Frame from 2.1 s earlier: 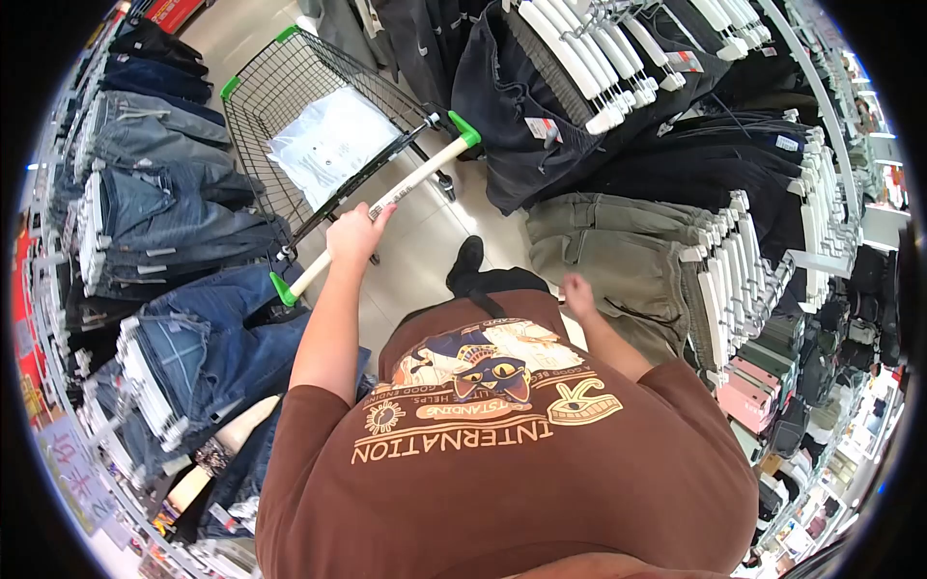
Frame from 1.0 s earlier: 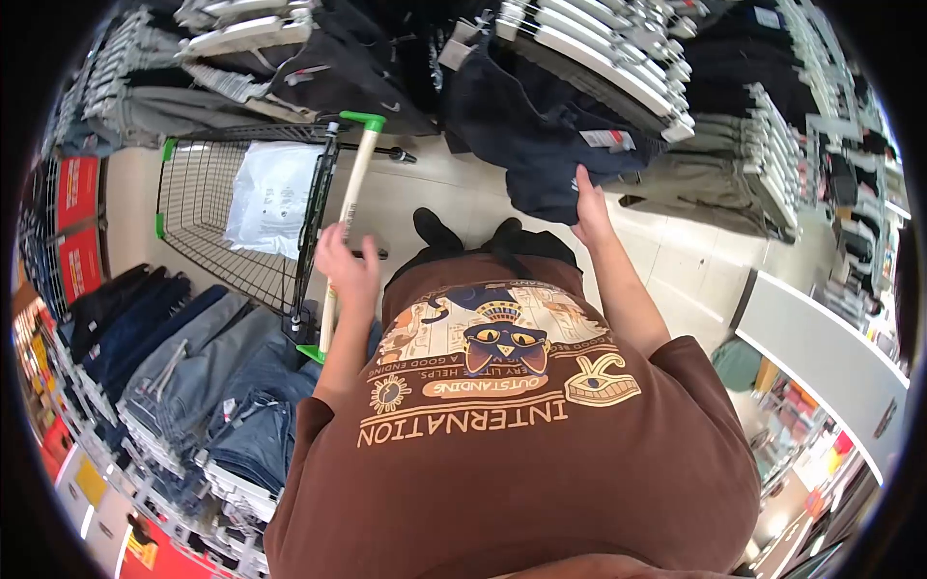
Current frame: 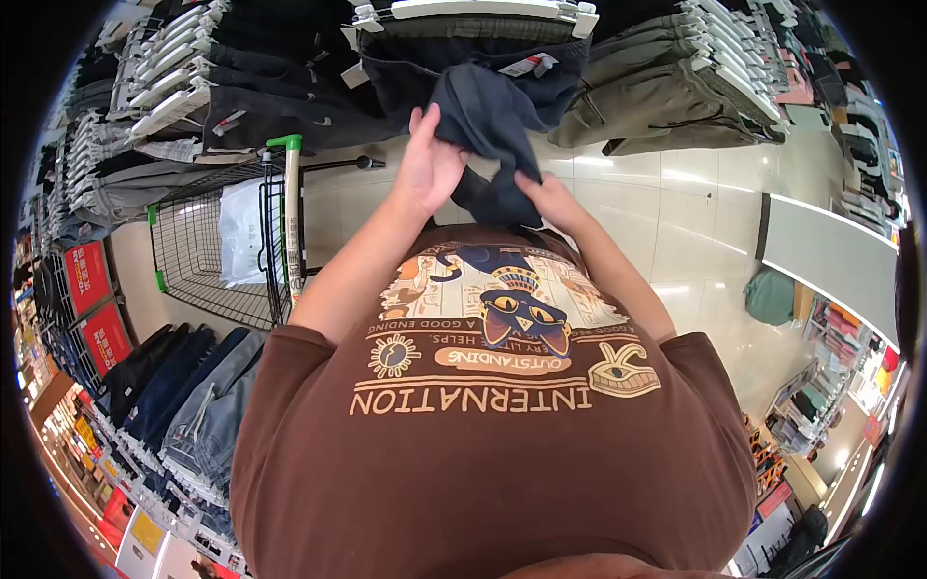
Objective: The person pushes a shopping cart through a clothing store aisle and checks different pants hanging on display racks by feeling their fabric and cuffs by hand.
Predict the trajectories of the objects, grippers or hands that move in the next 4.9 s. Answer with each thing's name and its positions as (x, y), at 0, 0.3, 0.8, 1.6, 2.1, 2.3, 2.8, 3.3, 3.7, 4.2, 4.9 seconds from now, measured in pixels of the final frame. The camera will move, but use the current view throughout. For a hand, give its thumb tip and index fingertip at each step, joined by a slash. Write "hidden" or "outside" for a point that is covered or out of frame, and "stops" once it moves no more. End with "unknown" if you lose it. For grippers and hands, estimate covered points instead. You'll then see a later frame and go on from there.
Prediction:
navy sweatpants: (482, 104) (483, 102) (471, 101) (470, 98) (469, 100) (468, 100) (477, 118) (477, 115) (479, 115) (508, 111) (502, 107)
left hand: (442, 111)/(463, 102) (482, 135)/(504, 141) (488, 155)/(465, 132) (486, 152)/(491, 151) (491, 155)/(488, 158) (496, 164)/(493, 167) (458, 148)/(457, 149) (498, 203)/(498, 178) (524, 192)/(525, 194) (517, 81)/(504, 52) (545, 96)/(526, 99)
right hand: (515, 176)/(505, 179) (514, 152)/(505, 135) (514, 156)/(509, 150) (512, 162)/(511, 146) (493, 185)/(505, 160) (494, 183)/(496, 167) (541, 148)/(511, 143) (556, 155)/(543, 150) (563, 146)/(547, 167) (541, 190)/(558, 202) (543, 130)/(530, 128)

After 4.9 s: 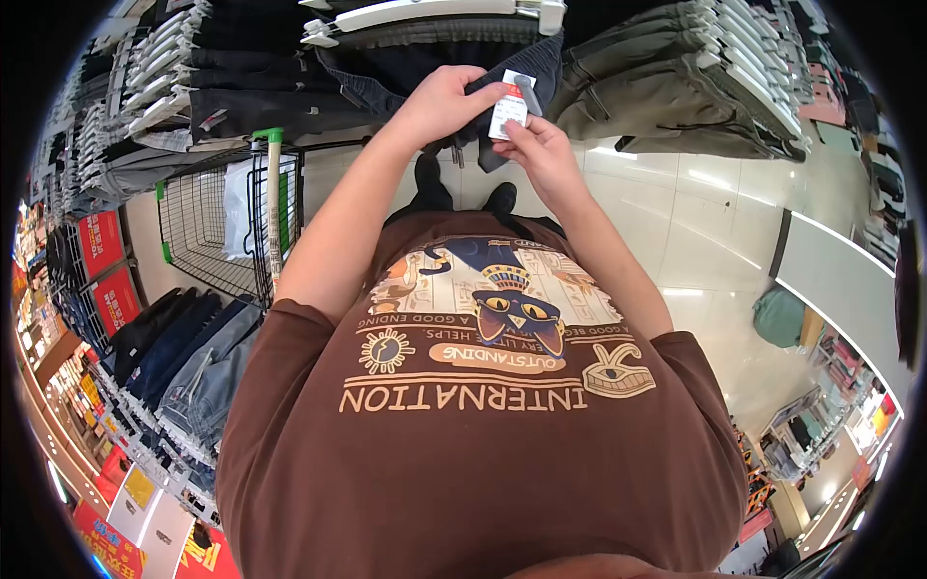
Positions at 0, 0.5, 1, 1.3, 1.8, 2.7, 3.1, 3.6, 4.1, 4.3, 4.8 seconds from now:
navy sweatpants: (471, 101) (430, 74) (452, 90) (457, 92) (443, 96) (476, 104) (481, 109) (455, 105) (461, 96) (437, 100) (454, 96)
left hand: (508, 91)/(495, 94) (469, 113)/(464, 109) (370, 99)/(349, 98) (367, 88)/(348, 94) (389, 58)/(379, 85) (489, 68)/(475, 78) (496, 74)/(480, 88) (420, 114)/(403, 119) (409, 100)/(404, 90) (100, 243)/(116, 207) unknown
right hand: (512, 128)/(500, 124) (467, 99)/(473, 88) (510, 87)/(525, 88) (526, 80)/(543, 86) (448, 71)/(461, 70) (448, 123)/(458, 135) (421, 146)/(439, 153) (468, 110)/(481, 105) (486, 106)/(493, 99) (483, 124)/(478, 118) (506, 138)/(506, 131)

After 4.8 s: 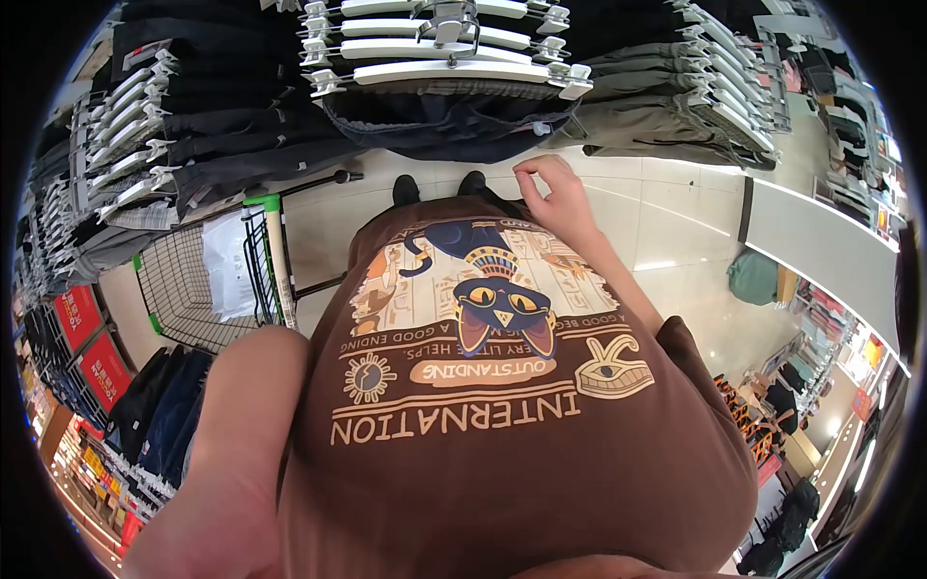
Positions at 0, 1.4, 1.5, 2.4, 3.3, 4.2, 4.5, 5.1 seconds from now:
navy sweatpants: (452, 127) (452, 127) (452, 127) (476, 142) (451, 157) (472, 141) (476, 118) (484, 138)
right hand: (522, 178)/(520, 171) (501, 176)/(503, 175) (500, 180)/(501, 180) (511, 226)/(511, 226) (455, 164)/(436, 169) (577, 177)/(561, 165) (500, 146)/(492, 143) (552, 152)/(530, 146)

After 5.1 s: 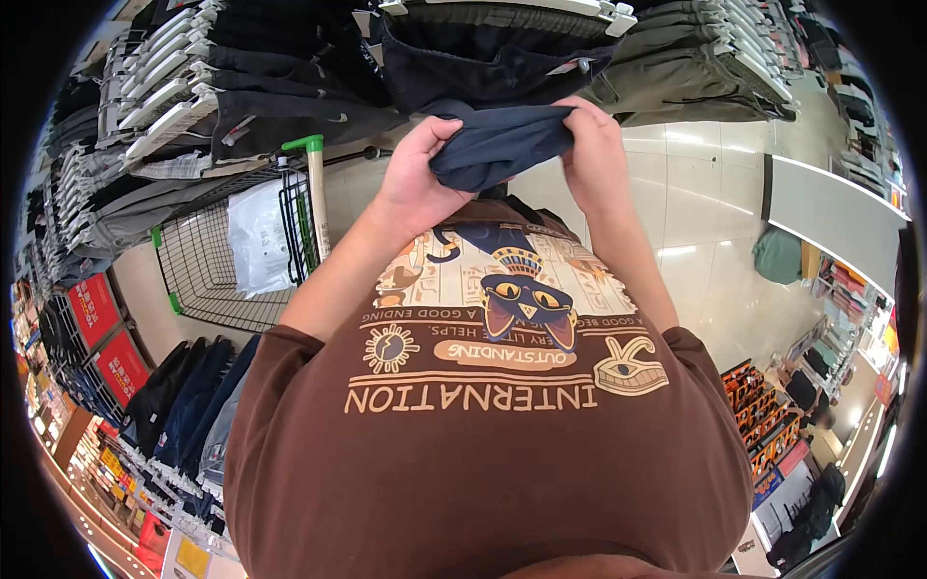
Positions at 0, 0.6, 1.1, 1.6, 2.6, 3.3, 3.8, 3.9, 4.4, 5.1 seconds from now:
wire shopping cart with green trim: (242, 246) (242, 246) (242, 246) (242, 246) (191, 324) (144, 338) (137, 342) (133, 342) (115, 337) (109, 322)
navy sweatpants: (492, 104) (496, 99) (468, 86) (468, 86) (468, 86) hidden hidden hidden hidden hidden
light gray pants: hidden hidden hidden hidden (145, 188) (145, 188) (145, 188) (145, 188) (158, 198) (141, 254)
left hand: (451, 120)/(501, 118) (486, 169)/(497, 142) (532, 282)/(570, 270) (541, 469)/(594, 496) (323, 334)/(326, 338) (223, 355)/(226, 358) (181, 373)/(184, 377) (166, 365)/(169, 369) (117, 316)/(124, 328) (126, 295)/(138, 285)
right hand: (565, 118)/(542, 112) (533, 159)/(531, 156) (524, 182)/(535, 158) (513, 193)/(518, 179) (281, 225)/(283, 196) (168, 292)/(170, 259) (147, 292)/(137, 281) (154, 254)/(150, 232) (149, 236)/(152, 219) (101, 275)/(104, 275)

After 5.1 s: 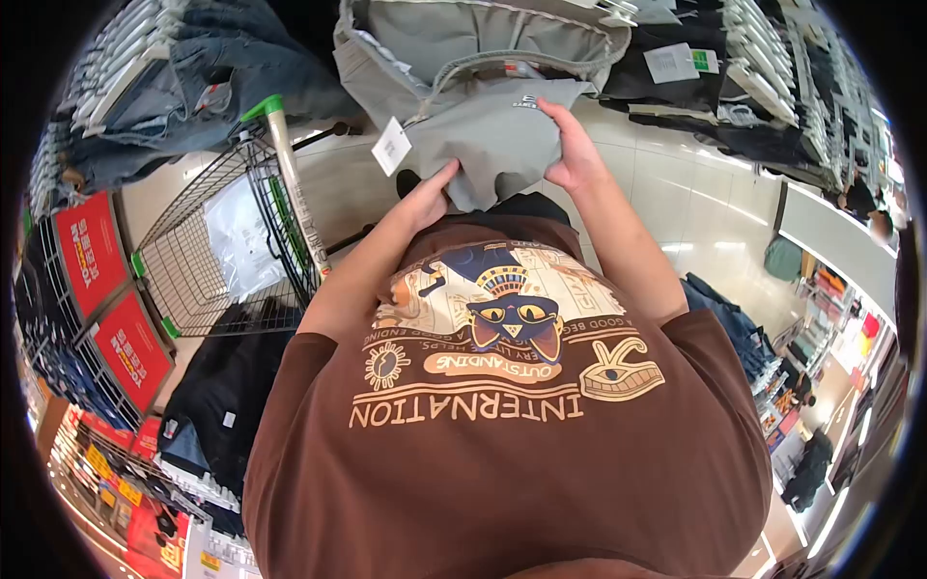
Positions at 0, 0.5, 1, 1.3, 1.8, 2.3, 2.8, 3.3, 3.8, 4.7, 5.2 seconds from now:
light gray pants: (485, 116) (504, 128) (515, 130) (520, 134) (527, 145) (549, 160) (559, 145) (565, 119) (551, 131) (604, 160) (625, 190)
left hand: (460, 163)/(471, 158) (493, 168)/(482, 148) (506, 173)/(502, 160) (511, 175)/(507, 161) (532, 209)/(517, 182) (534, 213)/(531, 184) (550, 178)/(549, 162) (581, 204)/(571, 162) (484, 77)/(508, 79) (576, 145)/(611, 141) (613, 215)/(626, 212)
right hand: (540, 100)/(511, 103) (577, 142)/(562, 141) (593, 149)/(585, 144) (598, 151)/(588, 143) (589, 154)/(575, 145) (604, 193)/(591, 170) (601, 190)/(585, 147) (594, 146)/(572, 137) (602, 194)/(583, 180) (663, 165)/(643, 149) (660, 185)/(650, 171)

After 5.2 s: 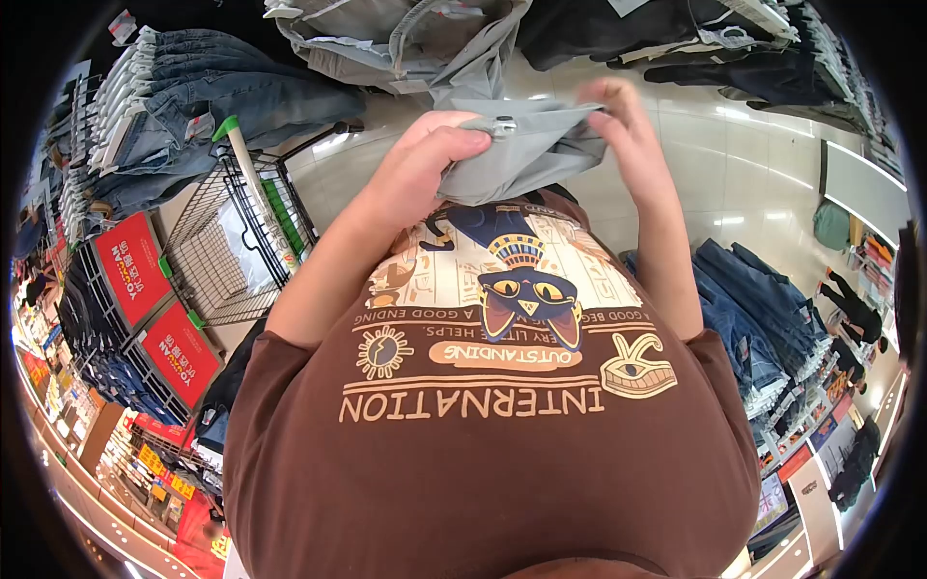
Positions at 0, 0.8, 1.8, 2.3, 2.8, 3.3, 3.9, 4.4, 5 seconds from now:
wire shopping cart with green trim: (232, 240) (232, 240) (232, 240) (232, 240) (232, 240) (223, 258) (186, 262) (153, 268) (125, 280)
light gray pants: (485, 104) (470, 70) (435, 61) (438, 69) (407, 73) (374, 60) (374, 60) hidden hidden
left hand: (471, 138)/(510, 134) (523, 125)/(538, 146) (436, 123)/(429, 114) (449, 150)/(440, 138) (353, 179)/(318, 170) (320, 247)/(323, 251) (276, 260)/(283, 267) (218, 292)/(222, 300) (167, 316)/(171, 320)
right hand: (597, 106)/(587, 94) (525, 139)/(534, 110) (595, 125)/(610, 130) (607, 118)/(612, 119) (580, 130)/(588, 135) (518, 123)/(527, 124) (238, 153)/(216, 157) (196, 187)/(200, 179) (157, 234)/(161, 228)

